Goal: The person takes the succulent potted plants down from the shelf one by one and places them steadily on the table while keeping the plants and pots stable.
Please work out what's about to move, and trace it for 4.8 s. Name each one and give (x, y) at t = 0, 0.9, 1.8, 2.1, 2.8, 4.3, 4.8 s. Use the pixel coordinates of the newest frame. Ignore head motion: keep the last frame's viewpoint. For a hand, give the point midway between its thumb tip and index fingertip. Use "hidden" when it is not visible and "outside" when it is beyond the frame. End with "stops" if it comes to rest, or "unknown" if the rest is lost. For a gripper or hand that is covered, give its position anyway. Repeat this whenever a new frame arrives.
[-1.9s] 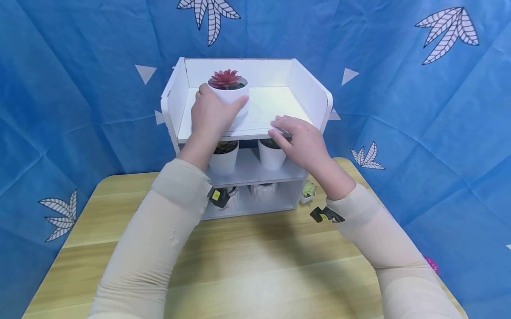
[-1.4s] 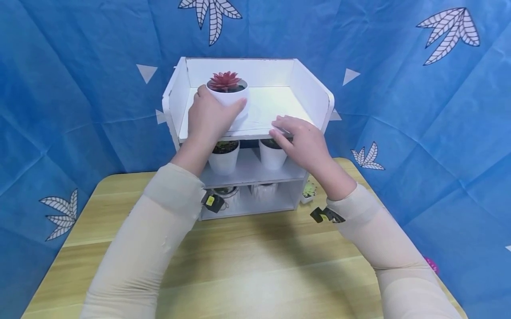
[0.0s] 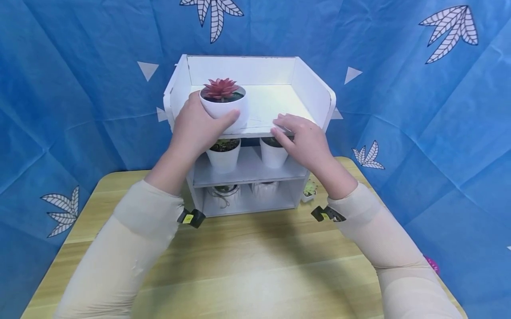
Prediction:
red succulent in round white pot: (224, 106) (217, 111) (204, 128) (195, 134) (173, 152) (149, 164) (150, 169)
left hand: (216, 99) (209, 104) (197, 122) (189, 129) (166, 145) (139, 161) (141, 166)

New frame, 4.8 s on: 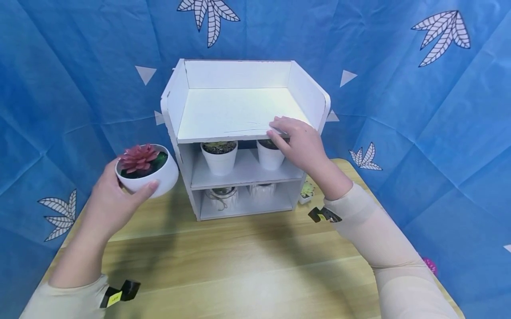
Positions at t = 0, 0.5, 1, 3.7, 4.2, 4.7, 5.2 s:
red succulent in round white pot: (148, 171) (152, 178) (154, 183) (174, 204) stops
left hand: (139, 167) (144, 175) (149, 180) (169, 202) stops

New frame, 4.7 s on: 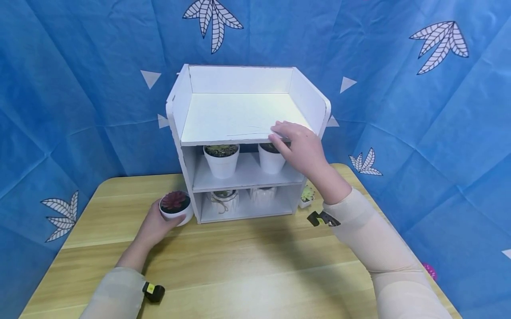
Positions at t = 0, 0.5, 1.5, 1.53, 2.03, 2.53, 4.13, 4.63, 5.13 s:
left hand: (170, 206) (170, 206) (169, 208) (169, 208) (170, 208) (169, 207) (161, 211) (159, 206) (164, 199)

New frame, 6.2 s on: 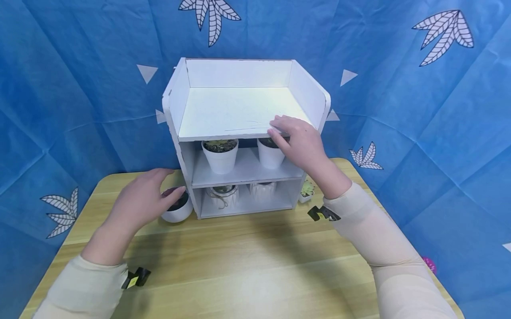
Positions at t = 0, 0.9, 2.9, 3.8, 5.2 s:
left hand: (175, 181) (184, 172) (221, 126) (224, 129) unknown

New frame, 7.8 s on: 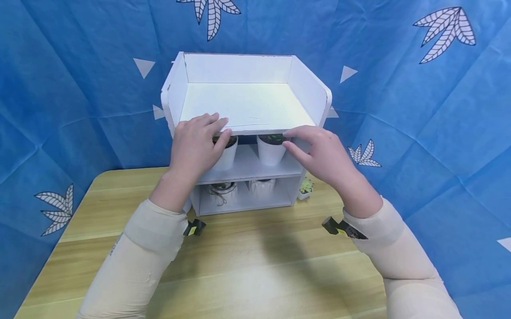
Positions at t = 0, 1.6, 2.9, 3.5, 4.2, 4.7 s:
right hand: (282, 140) (281, 151) (282, 147) (277, 141) (274, 136) (274, 135)

